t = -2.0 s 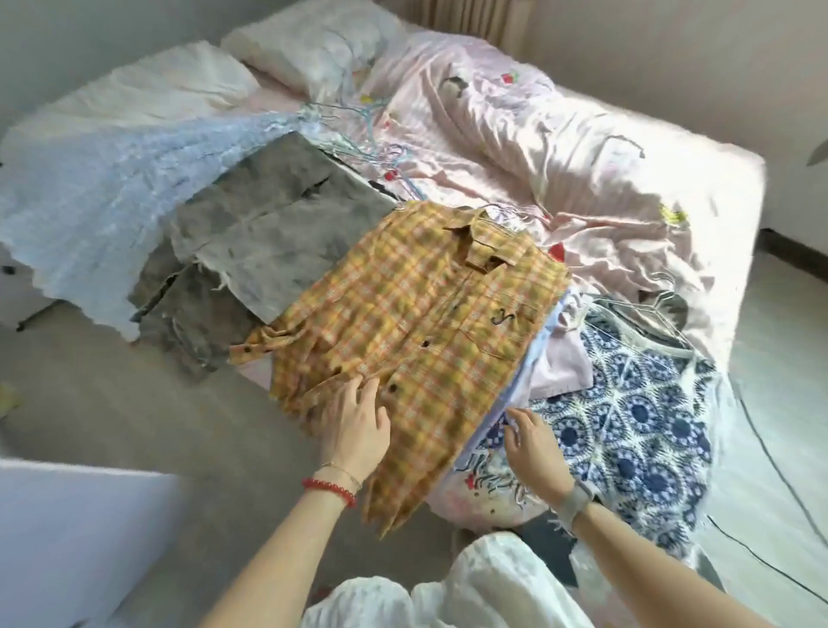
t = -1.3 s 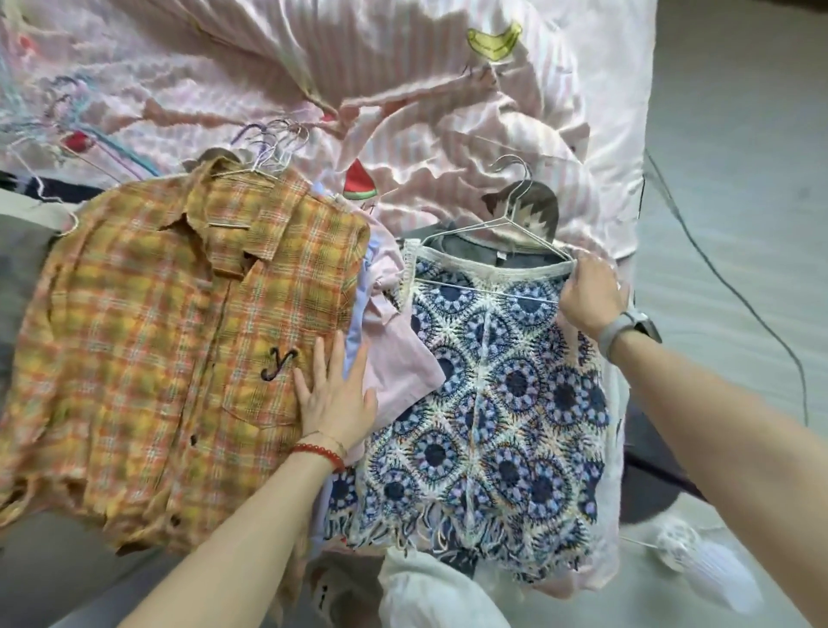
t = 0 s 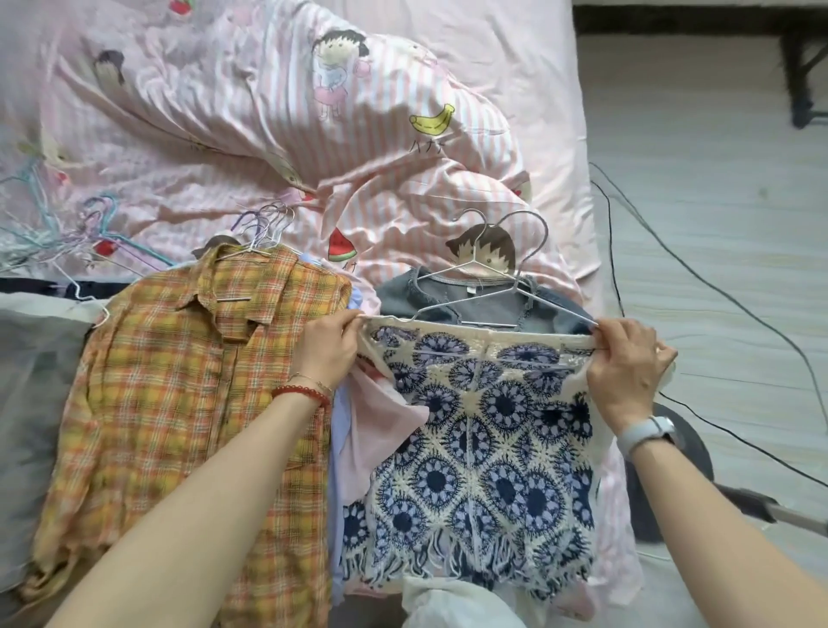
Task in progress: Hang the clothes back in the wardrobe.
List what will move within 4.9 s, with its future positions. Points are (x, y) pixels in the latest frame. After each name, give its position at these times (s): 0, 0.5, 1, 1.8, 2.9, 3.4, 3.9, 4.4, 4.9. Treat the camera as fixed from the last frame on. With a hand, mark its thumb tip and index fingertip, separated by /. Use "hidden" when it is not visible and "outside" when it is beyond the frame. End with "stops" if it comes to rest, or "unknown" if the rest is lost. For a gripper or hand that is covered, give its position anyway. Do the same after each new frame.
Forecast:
blue and cream crochet cardigan on hanger: (476, 447) (482, 431) (105, 359) hidden hidden hidden hidden hidden hidden
left hand: (356, 314)/(361, 310) (337, 251)/(347, 249) outside unknown
right hand: (607, 334)/(594, 328) (621, 272)/(604, 259) (373, 6)/outside unknown

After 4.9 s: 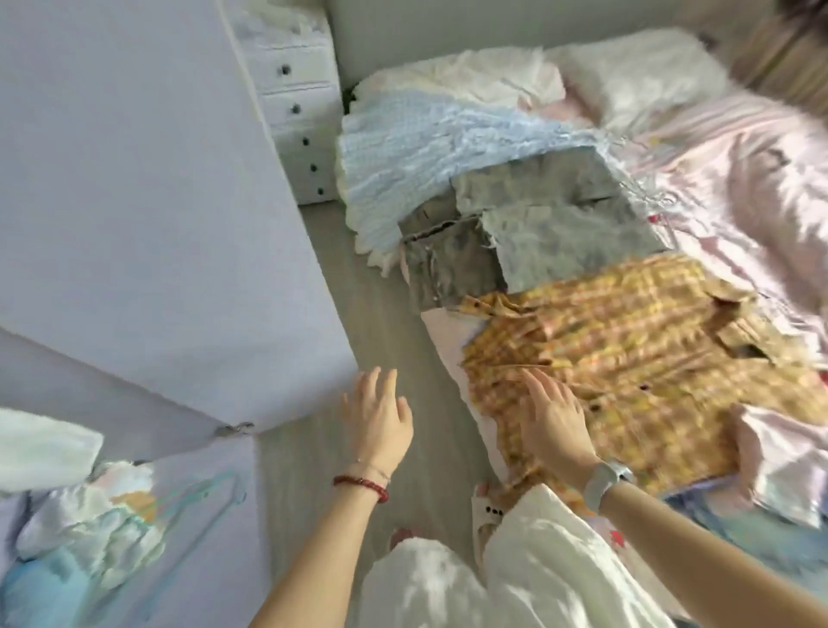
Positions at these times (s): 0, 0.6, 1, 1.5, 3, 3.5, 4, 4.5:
cropped denim jacket on hanger: (757, 544) (757, 544) (766, 593) (779, 588) outside outside outside (361, 293)
left hand: (398, 402)/(391, 373) (803, 466)/(804, 442) (799, 469)/(808, 434) outside outside outside outside (78, 130)/(92, 157)
right hand: (525, 397)/(524, 366) outside outside outside outside outside outside (483, 29)/(442, 35)

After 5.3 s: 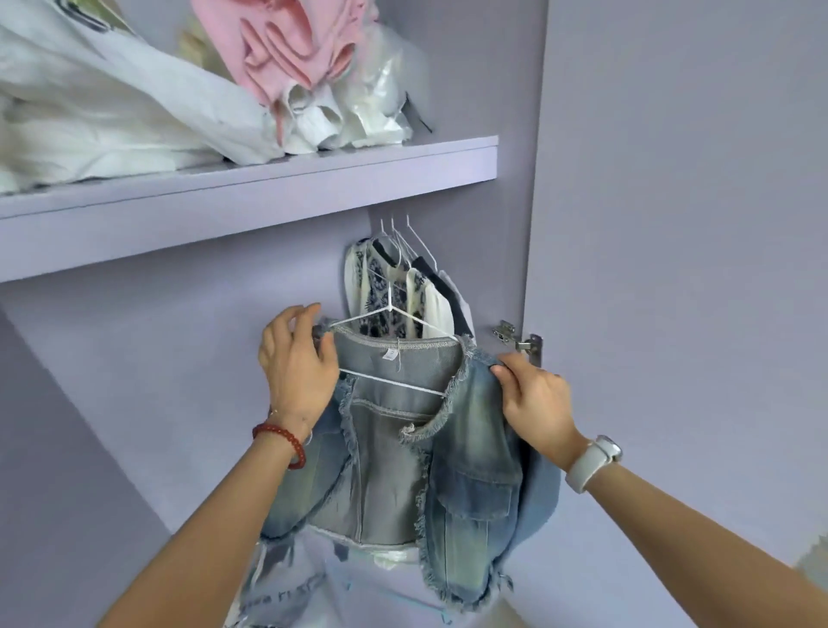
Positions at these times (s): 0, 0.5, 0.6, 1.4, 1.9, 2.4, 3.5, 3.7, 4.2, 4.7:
cropped denim jacket on hanger: (408, 460) (406, 352) (400, 345) (435, 346) stops
left hand: (322, 333)/(319, 309) (321, 247)/(310, 192) (319, 248)/(310, 191) (374, 325)/(361, 285) (553, 550)/(553, 516) outside unknown
right hand: (494, 360)/(496, 366) (408, 255)/(410, 259) (406, 260)/(410, 263) (451, 301)/(447, 287) (667, 554)/(664, 539) unknown

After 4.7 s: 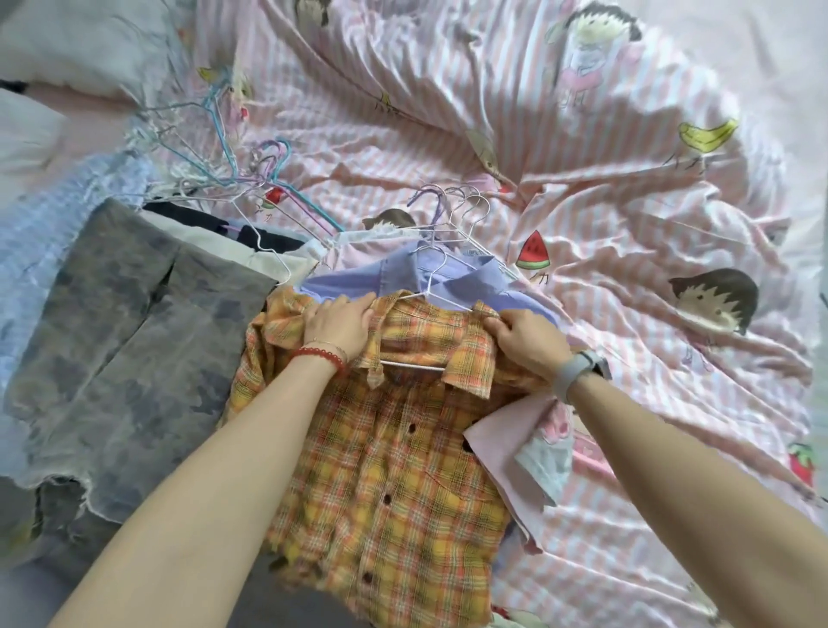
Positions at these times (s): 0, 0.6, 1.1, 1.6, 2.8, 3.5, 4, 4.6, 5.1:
yellow plaid shirt on hanger: (395, 447) (410, 439) (389, 498) outside hidden hidden outside stops
left hand: (369, 304)/(373, 291) (436, 281)/(441, 273) (343, 416)/(344, 406) outside unknown
right hand: (488, 314)/(502, 339) (539, 347)/(543, 360) (463, 383)/(478, 382) outside unknown

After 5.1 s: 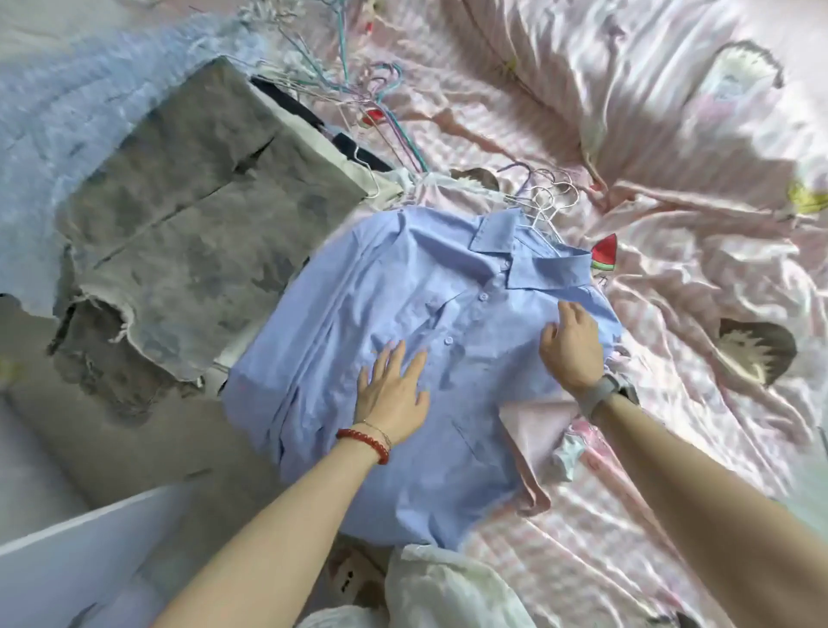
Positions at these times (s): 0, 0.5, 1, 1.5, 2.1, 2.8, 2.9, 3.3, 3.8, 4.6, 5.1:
light blue button-up shirt on hanger: (420, 363) (434, 343) (453, 346) (435, 386) (179, 546) outside hidden hidden hidden hidden hidden
left hand: (424, 384)/(421, 342) (455, 402)/(448, 359) (463, 328)/(452, 292) (477, 304)/(462, 307) outside unknown
right hand: (553, 320)/(559, 319) (567, 276)/(573, 270) (561, 278)/(566, 283) (575, 318)/(572, 317) (118, 459)/(138, 435) unknown

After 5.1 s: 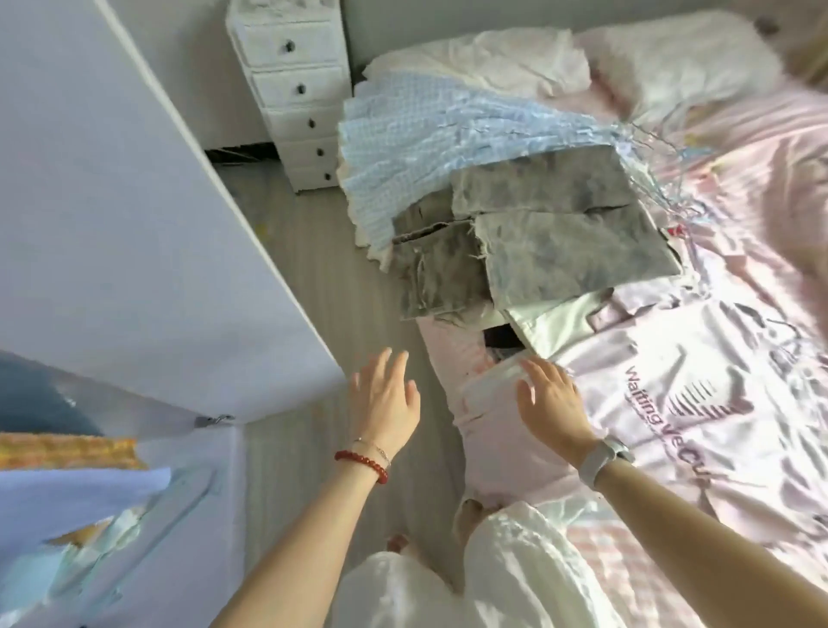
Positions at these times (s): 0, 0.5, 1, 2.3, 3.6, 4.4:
pink printed T-shirt on hanger: (673, 401) (673, 401) (610, 427) (595, 439) outside outside
left hand: (407, 374)/(401, 342) (643, 392)/(649, 369) (660, 429)/(654, 408) (628, 335)/(609, 347) outside unknown
right hand: (522, 379)/(521, 354) (783, 440)/(789, 434) (822, 431)/(820, 433) (781, 388)/(763, 390) outside outside

